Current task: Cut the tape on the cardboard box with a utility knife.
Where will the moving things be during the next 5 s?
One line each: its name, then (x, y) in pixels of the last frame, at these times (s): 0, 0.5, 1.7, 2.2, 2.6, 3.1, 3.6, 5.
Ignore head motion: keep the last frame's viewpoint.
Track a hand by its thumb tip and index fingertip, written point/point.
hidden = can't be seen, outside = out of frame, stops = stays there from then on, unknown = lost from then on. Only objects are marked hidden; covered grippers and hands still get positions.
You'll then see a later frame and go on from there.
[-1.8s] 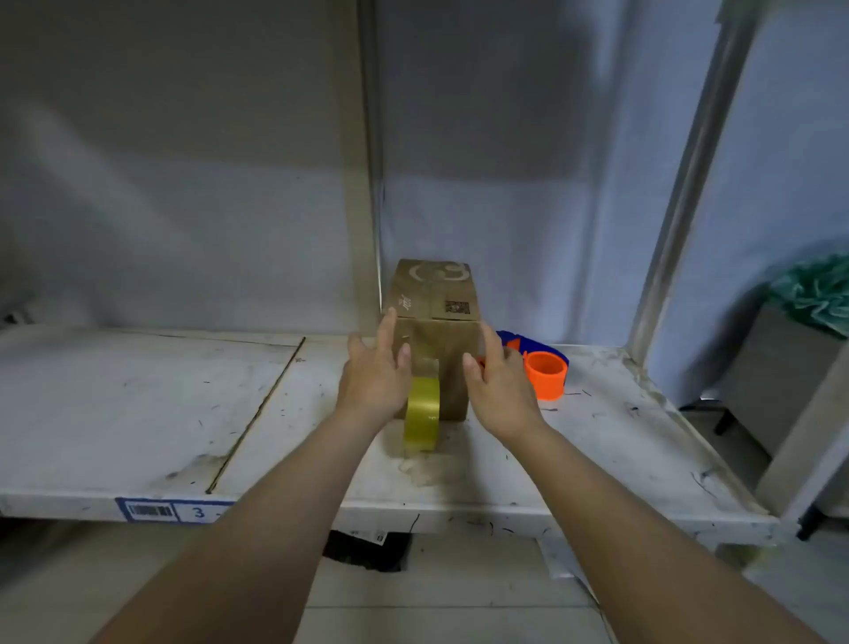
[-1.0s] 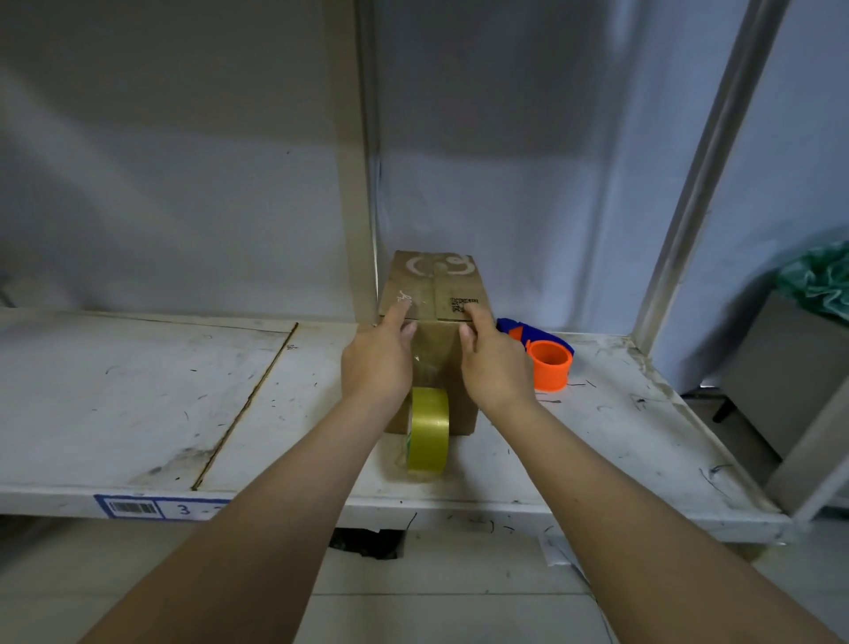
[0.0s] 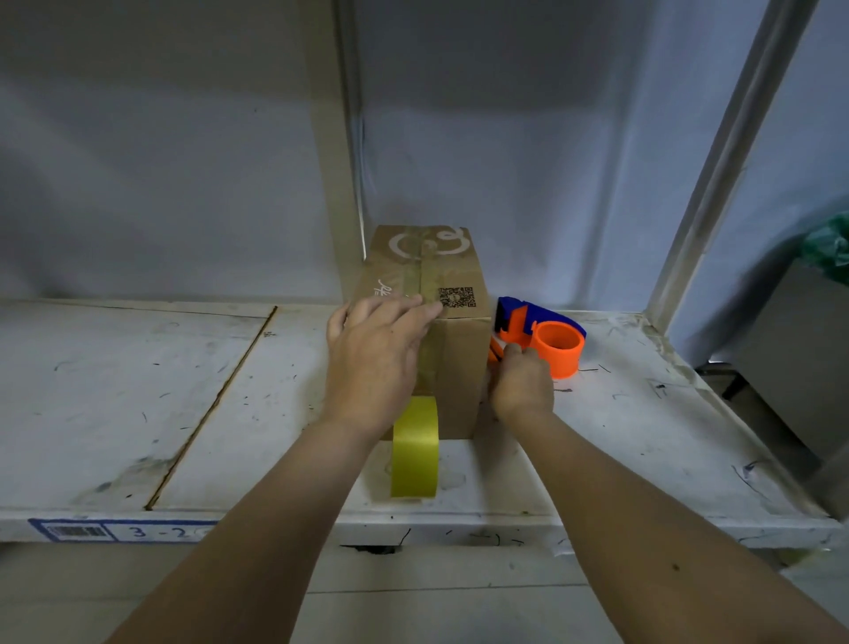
yellow tape roll: (415, 447) (415, 447) (414, 465) (412, 463) (411, 468) (410, 467) (411, 463) (390, 458)
orange utility knife: (497, 349) (501, 347) (448, 250) (449, 261) (456, 371) (462, 384) (473, 386) (564, 361)
left hand: (418, 322)/(438, 303) (419, 323)/(439, 306) (425, 389)/(412, 391) (436, 376)/(423, 387) (439, 379)/(421, 384) (438, 381)/(419, 384) (434, 383)/(416, 382) (409, 380)/(393, 391)
right hand: (500, 366)/(508, 351) (494, 369)/(510, 360) (441, 286)/(467, 285) (460, 293)/(473, 287) (484, 393)/(489, 395) (488, 399)/(495, 394) (487, 390)/(501, 378) (561, 360)/(558, 389)

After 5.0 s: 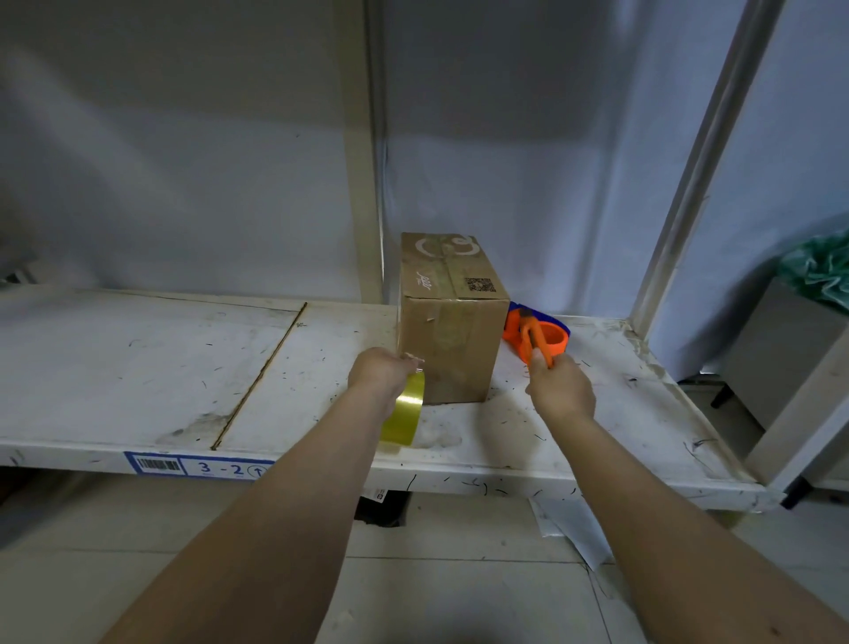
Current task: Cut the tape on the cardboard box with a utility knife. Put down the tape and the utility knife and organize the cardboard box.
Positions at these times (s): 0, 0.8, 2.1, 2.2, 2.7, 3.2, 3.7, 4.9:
yellow tape roll: (403, 408) (316, 390) (333, 388) stops
orange utility knife: (537, 343) (512, 379) (516, 401) stops
left hand: (419, 358)/(406, 367) (361, 371)/(358, 363) (444, 308)/(433, 272) (443, 317)/(429, 276) (442, 354)/(422, 283) (437, 310)/(424, 300) (442, 343)/(423, 295) (417, 310)/(408, 278)
right hand: (540, 347)/(539, 372) (523, 385)/(517, 398) (465, 305)/(479, 281) (462, 309)/(476, 284) (447, 363)/(477, 294) (454, 306)/(471, 301) (450, 329)/(473, 296) (500, 316)/(496, 289)

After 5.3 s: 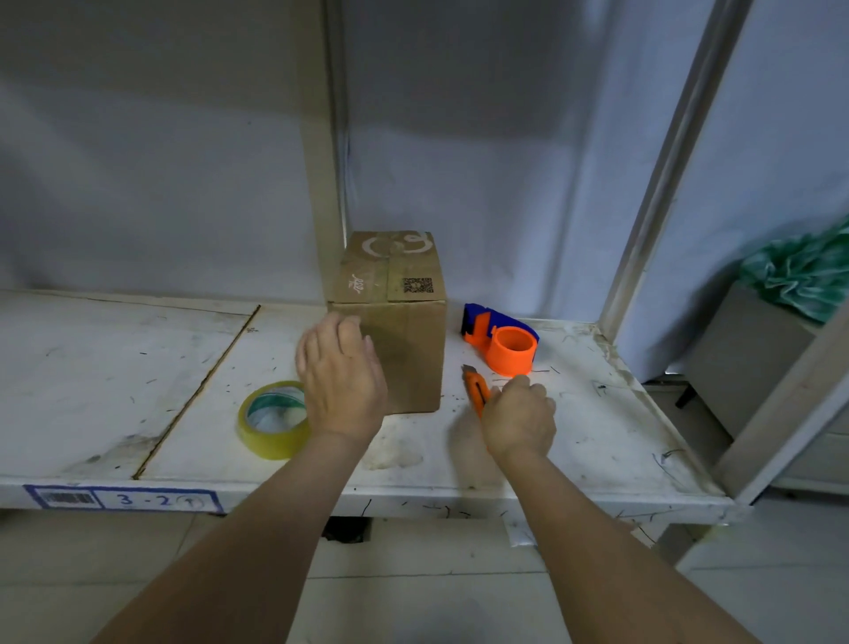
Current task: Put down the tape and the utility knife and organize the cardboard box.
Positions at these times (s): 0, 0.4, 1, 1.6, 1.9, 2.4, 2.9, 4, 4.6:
yellow tape roll: (277, 418) (283, 409) (245, 367) (274, 347) (324, 371) (358, 355) (367, 364) stops
left hand: (363, 343)/(353, 326) (312, 404)/(282, 397) (272, 372)/(269, 370) (311, 348)/(304, 336) (341, 310)/(309, 293) (377, 295)/(344, 271) (374, 274)/(371, 244) (380, 268)/(383, 269) (384, 262)/(384, 276)
right hand: (500, 386)/(513, 390) (385, 385)/(386, 401) (323, 351)/(330, 340) (336, 279)/(326, 286) (349, 283)/(344, 295) (387, 267)/(384, 274) (400, 252)/(392, 261) (401, 271)/(393, 274) (405, 273)/(405, 287)

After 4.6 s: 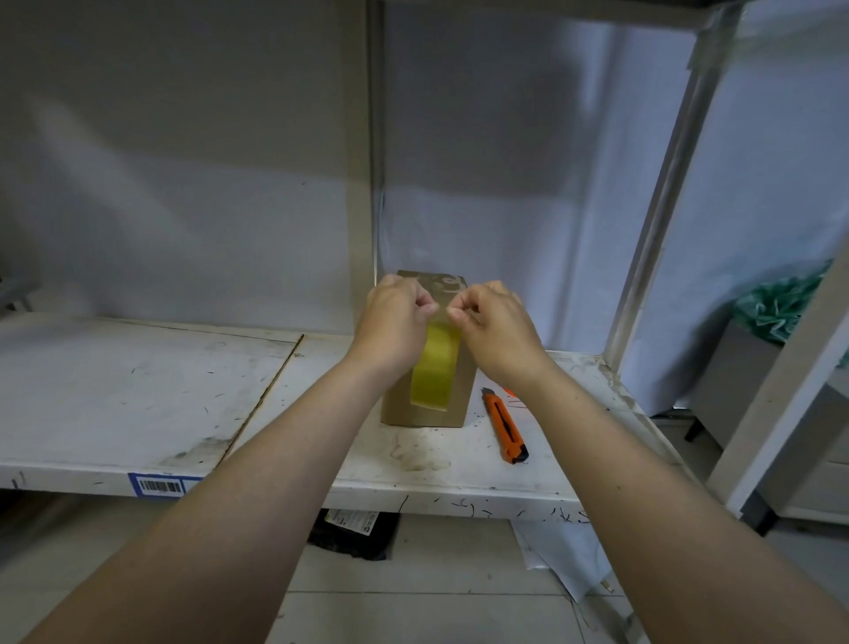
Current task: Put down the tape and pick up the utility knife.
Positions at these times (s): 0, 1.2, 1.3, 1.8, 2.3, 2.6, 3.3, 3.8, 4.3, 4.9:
yellow tape roll: (434, 367) (511, 358) (524, 360) (584, 372) (575, 377) stops
orange utility knife: (503, 425) (503, 425) (503, 425) (503, 425) (503, 425) (503, 425) (533, 392) (529, 386) (525, 384) (489, 385)
left hand: (432, 296)/(433, 307) (513, 346)/(496, 323) (521, 348)/(514, 328) (524, 364)/(522, 352) (504, 368)/(508, 354) (494, 395)/(498, 381) (521, 385)/(544, 383) (517, 379)/(530, 369) (514, 379)/(519, 365) (491, 399)/(501, 398)
right hand: (448, 305)/(447, 315) (535, 326)/(527, 361) (533, 348)/(532, 373) (595, 387)/(587, 382) (585, 394)/(579, 379) (512, 401)/(527, 424) (538, 383)/(524, 401) (531, 388)/(517, 394) (521, 394)/(510, 391) (483, 392)/(489, 385)

